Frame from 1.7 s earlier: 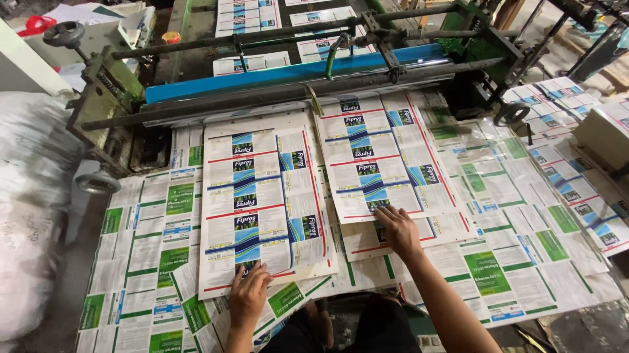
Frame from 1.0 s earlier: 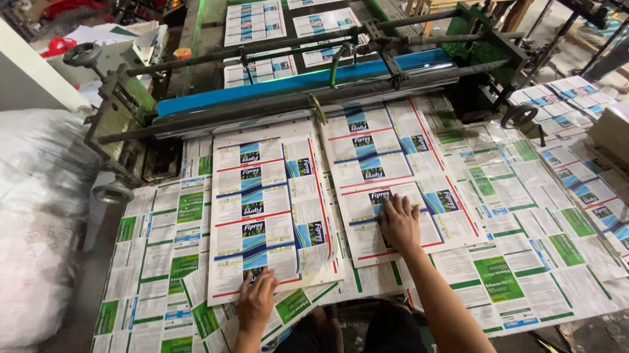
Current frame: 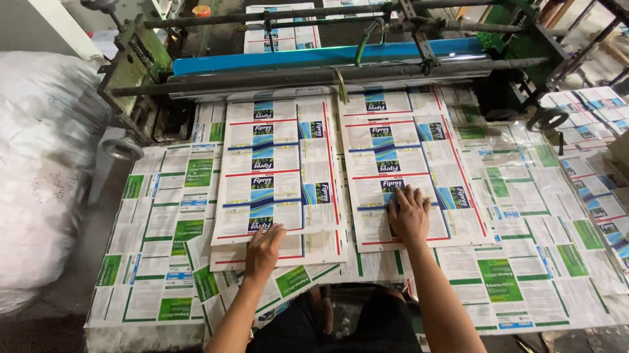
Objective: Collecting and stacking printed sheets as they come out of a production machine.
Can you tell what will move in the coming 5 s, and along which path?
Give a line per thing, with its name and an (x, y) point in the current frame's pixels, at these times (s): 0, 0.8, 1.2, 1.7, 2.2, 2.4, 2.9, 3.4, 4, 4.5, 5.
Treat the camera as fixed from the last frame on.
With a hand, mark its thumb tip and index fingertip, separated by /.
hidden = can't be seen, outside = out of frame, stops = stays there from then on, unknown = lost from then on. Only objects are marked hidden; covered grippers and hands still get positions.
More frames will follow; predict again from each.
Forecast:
printed Fipros packaging sheet: (278, 167) (262, 111) (262, 111) (262, 111) (262, 111) hidden hidden hidden hidden hidden hidden
printed Fipros packaging sheet: (408, 177) (408, 177) (397, 167) (407, 165) (405, 145) (404, 137) (402, 123) (393, 110) (393, 110) (393, 110) hidden
printed Fipros packaging sheet: (285, 245) (285, 245) (285, 245) (285, 245) (285, 245) (285, 245) (285, 245) (276, 184) (280, 182) (278, 155) (278, 136)
left hand: (276, 237)/(282, 229) (284, 230)/(285, 221) (284, 262)/(278, 240) (277, 256)/(275, 254) (280, 256)/(274, 254) (280, 258)/(275, 255) (282, 260)/(277, 257) (276, 245)/(273, 248) (276, 258)/(283, 249) (273, 224)/(282, 218) (280, 206)/(286, 193)
right hand: (390, 201)/(398, 187) (394, 223)/(393, 207) (397, 246)/(394, 222) (416, 220)/(404, 214) (402, 213)/(390, 206) (399, 208)/(388, 199) (396, 198)/(383, 179) (387, 201)/(391, 183) (385, 200)/(389, 183) (385, 197)/(389, 181) (386, 201)/(388, 190)

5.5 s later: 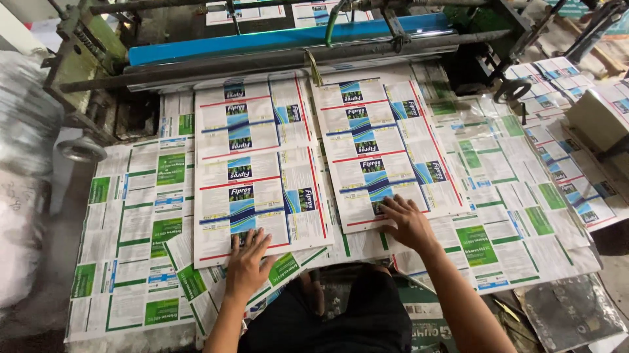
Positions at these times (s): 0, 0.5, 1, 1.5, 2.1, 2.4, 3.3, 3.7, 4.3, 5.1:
printed Fipros packaging sheet: (385, 149) (391, 147) (384, 122) (384, 105) (378, 95) (378, 95) hidden hidden hidden hidden
printed Fipros packaging sheet: (258, 196) (258, 196) (258, 196) (258, 196) (279, 172) (273, 168) (259, 129) (249, 116) stops
printed Fipros packaging sheet: hidden hidden hidden (412, 173) (412, 173) (412, 173) (412, 173) (412, 173) (387, 151) (386, 117)
left hand: (275, 257)/(269, 235) (271, 249)/(268, 235) (272, 246)/(269, 233) (274, 249)/(270, 236) (265, 230)/(262, 230) (258, 230)/(263, 224) (264, 194)/(270, 188) (273, 212)/(275, 207) (281, 252)/(273, 231) (276, 242)/(273, 239)
right hand: (383, 229)/(381, 205) (404, 207)/(389, 204) (384, 198)/(375, 188) (379, 182)/(366, 166) (371, 186)/(378, 168) (370, 185)/(376, 167) (369, 185)/(377, 168) (373, 195)/(372, 184) (389, 208)/(387, 209) (377, 198)/(368, 189)

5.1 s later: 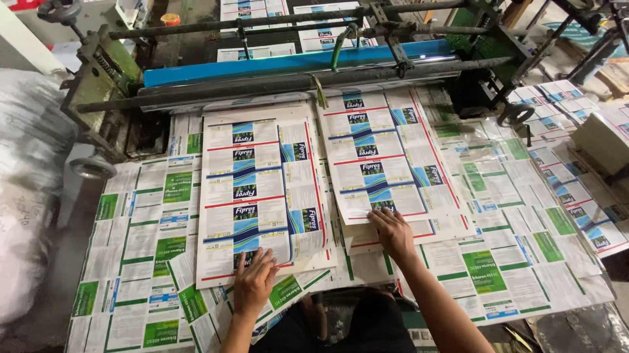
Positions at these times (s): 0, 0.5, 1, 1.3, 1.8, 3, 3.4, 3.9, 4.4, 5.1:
printed Fipros packaging sheet: (386, 152) (385, 133) (380, 120) (380, 120) (380, 120) hidden hidden hidden hidden hidden
printed Fipros packaging sheet: (260, 199) (260, 199) (263, 199) (258, 190) (263, 181) (255, 136) (255, 136) (255, 136) hidden hidden
printed Fipros packaging sheet: hidden (412, 208) (412, 208) (412, 208) (412, 208) (399, 191) (411, 199) (399, 168) (391, 138) (388, 117)
left hand: (276, 266)/(273, 263) (278, 268)/(275, 264) (272, 258)/(272, 259) (265, 245)/(268, 242) (272, 250)/(277, 242) (282, 277)/(276, 255) (276, 271)/(274, 262) (276, 264)/(272, 266) (278, 265)/(274, 266) (276, 260)/(273, 259)
right hand: (379, 222)/(370, 213) (376, 202)/(364, 186) (369, 212)/(371, 194) (369, 211)/(371, 196) (370, 211)/(372, 196) (387, 251)/(383, 234) (408, 218)/(400, 215) (394, 226)/(380, 217) (380, 204)/(369, 187) (369, 215)/(378, 197)

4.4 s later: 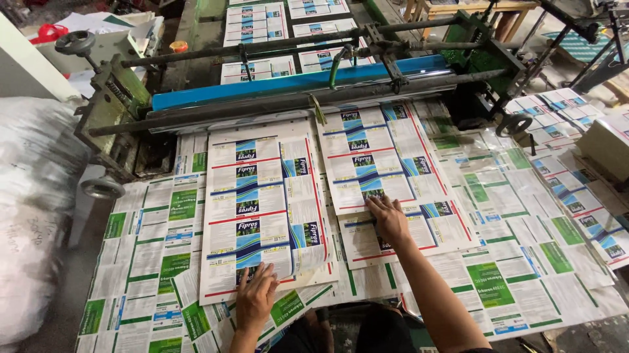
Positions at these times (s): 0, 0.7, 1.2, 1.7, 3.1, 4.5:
printed Fipros packaging sheet: (378, 152) (373, 133) (373, 133) (373, 133) hidden hidden
printed Fipros packaging sheet: (263, 213) (265, 214) (258, 210) (261, 185) (256, 132) (256, 132)
printed Fipros packaging sheet: (405, 230) (405, 230) (405, 230) (405, 230) (389, 200) (382, 150)
left hand: (277, 279)/(274, 280) (275, 274)/(272, 273) (266, 272)/(272, 264) (275, 246)/(279, 237) (275, 283)/(274, 272) (276, 278)/(275, 266)
right hand: (379, 216)/(367, 199) (368, 227)/(376, 209) (369, 227)/(377, 209) (370, 226)/(378, 208) (384, 253)/(388, 250) (376, 213)/(366, 196)

